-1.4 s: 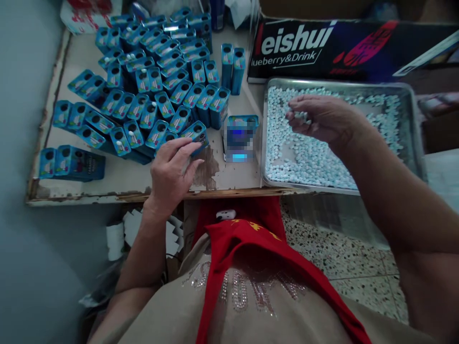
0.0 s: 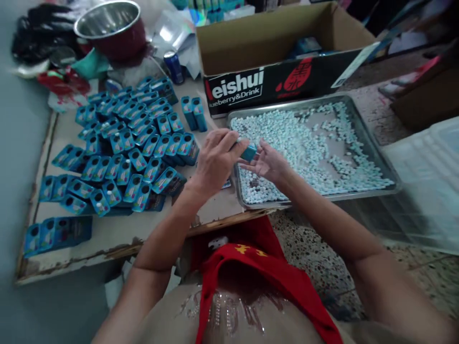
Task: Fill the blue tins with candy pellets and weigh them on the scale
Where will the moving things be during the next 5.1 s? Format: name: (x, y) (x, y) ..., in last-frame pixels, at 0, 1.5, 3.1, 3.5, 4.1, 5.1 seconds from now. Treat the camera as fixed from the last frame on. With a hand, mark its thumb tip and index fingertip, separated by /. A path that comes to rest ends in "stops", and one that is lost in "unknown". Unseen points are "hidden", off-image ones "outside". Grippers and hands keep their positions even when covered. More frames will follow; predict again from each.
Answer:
blue candy tin: (245, 150) (199, 171) (231, 159) (200, 156) outside (11, 282)
blue candy tin: (66, 231) (66, 231) (66, 231) (66, 231) (66, 231) (45, 262)
left hand: (235, 151)/(243, 144) (185, 159)/(169, 143) (227, 157)/(233, 152) (197, 157)/(186, 142) (11, 289)/(11, 275) (12, 281)/(28, 261)
right hand: (256, 136)/(253, 146) (269, 154)/(269, 145) (241, 151)/(238, 153) unknown

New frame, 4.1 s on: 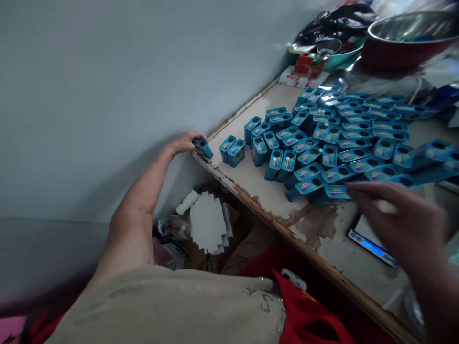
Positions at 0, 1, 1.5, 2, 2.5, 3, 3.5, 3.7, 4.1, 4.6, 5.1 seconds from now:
blue candy tin: (237, 153) (233, 152) (411, 219) (409, 218) (409, 218) (409, 218) (411, 212) (409, 211) outside (365, 147) (209, 136)
blue candy tin: (227, 148) (227, 148) (227, 148) (232, 144) (254, 144) (256, 150) stops
left hand: (203, 148)/(206, 142) (199, 144)/(209, 142) (226, 146)/(249, 122) (234, 151)/(232, 132) (255, 153)/(254, 128) (367, 191)/(409, 181) (408, 225)/(414, 189) (412, 221)/(420, 194) (442, 223)/outside (367, 149)/(368, 124) (207, 137)/(213, 130)
right hand: (320, 185)/(305, 182) (253, 152)/(247, 156) (428, 229)/(432, 231) outside (454, 273)/outside outside outside outside outside unknown

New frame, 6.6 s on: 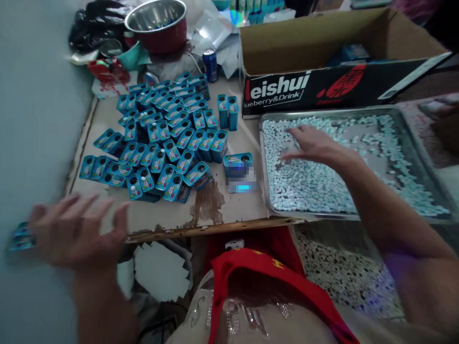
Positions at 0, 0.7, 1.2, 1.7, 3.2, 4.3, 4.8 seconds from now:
blue candy tin: (238, 166) (238, 166) (241, 162) (271, 137) (239, 164) (239, 164) (262, 139)
left hand: (128, 210)/(109, 202) (228, 174)/(217, 148) (242, 167)/(238, 153) (278, 151)/(290, 150) (188, 190)/(176, 177) (235, 175)/(221, 151) (276, 161)/(286, 160)
right hand: (280, 160)/(283, 134) (303, 151)/(308, 156) (290, 162)/(287, 162) (289, 140)/(283, 148) (299, 159)/(300, 156) (295, 136)/(302, 137) (284, 143)/(279, 151)

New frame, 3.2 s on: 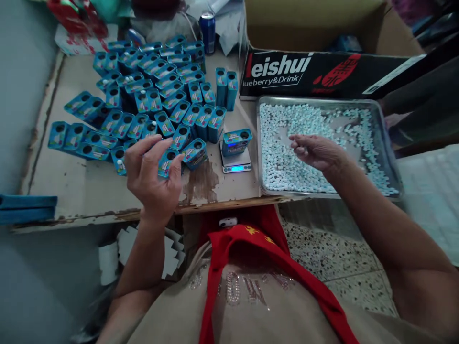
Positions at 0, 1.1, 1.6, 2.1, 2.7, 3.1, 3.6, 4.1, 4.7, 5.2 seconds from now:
blue candy tin: (236, 142) (236, 142) (260, 118) (273, 131) (268, 132) (235, 140) stops
left hand: (187, 160)/(175, 143) (232, 152)/(219, 126) (271, 140)/(281, 140) (267, 131)/(276, 125) (261, 133)/(270, 124) (237, 145)/(227, 133) (222, 149)/(215, 133) (222, 133)/(217, 119) (238, 145)/(227, 118) (238, 149)/(223, 123)
right hand: (290, 142)/(292, 139) (293, 115)/(298, 117) (278, 126)/(272, 134) (280, 123)/(274, 128) (277, 131)/(275, 128) (274, 139)/(275, 132) (277, 140)/(274, 133) (258, 123)/(264, 121) (274, 125)/(272, 124) (251, 127)/(250, 129)

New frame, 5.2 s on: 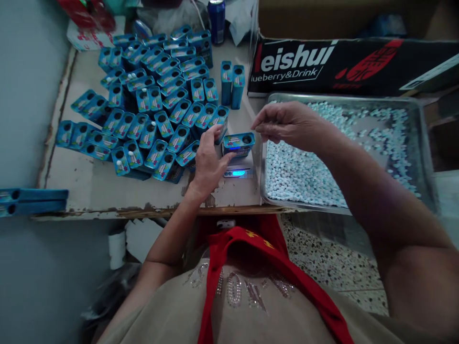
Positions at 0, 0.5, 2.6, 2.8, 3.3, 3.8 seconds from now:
blue candy tin: (238, 144) (236, 144) (35, 184) stops
blue candy tin: (220, 118) (220, 118) (220, 118) (220, 118) (220, 118) (236, 149)
left hand: (239, 153)/(223, 126) (239, 149)/(234, 124) (117, 165)/(110, 158) (159, 156)/(156, 148) (233, 164)/(216, 136) (244, 159)/(230, 134)
right hand: (253, 131)/(252, 134) (251, 135)/(252, 134) (282, 184)/(282, 168) (284, 171)/(286, 167) (317, 141)/(322, 145) unknown

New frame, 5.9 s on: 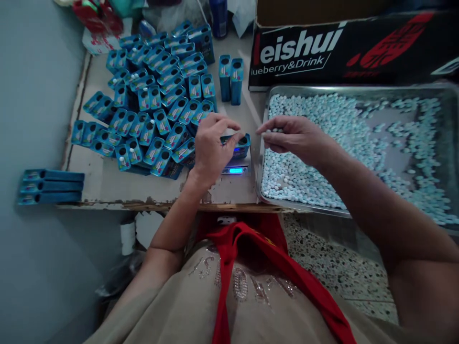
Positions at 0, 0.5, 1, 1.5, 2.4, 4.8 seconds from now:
blue candy tin: (239, 145) (239, 145) (239, 145) (239, 145) (239, 145) (66, 173)
left hand: (241, 133)/(238, 133) (196, 143)/(188, 135) (215, 139)/(214, 134) (220, 152)/(224, 135) (210, 151)/(209, 137) (62, 176)/(67, 165)
right hand: (258, 141)/(257, 138) (242, 145)/(238, 139) (305, 147)/(304, 135) (245, 139)/(255, 137) (278, 180)/(273, 164) unknown

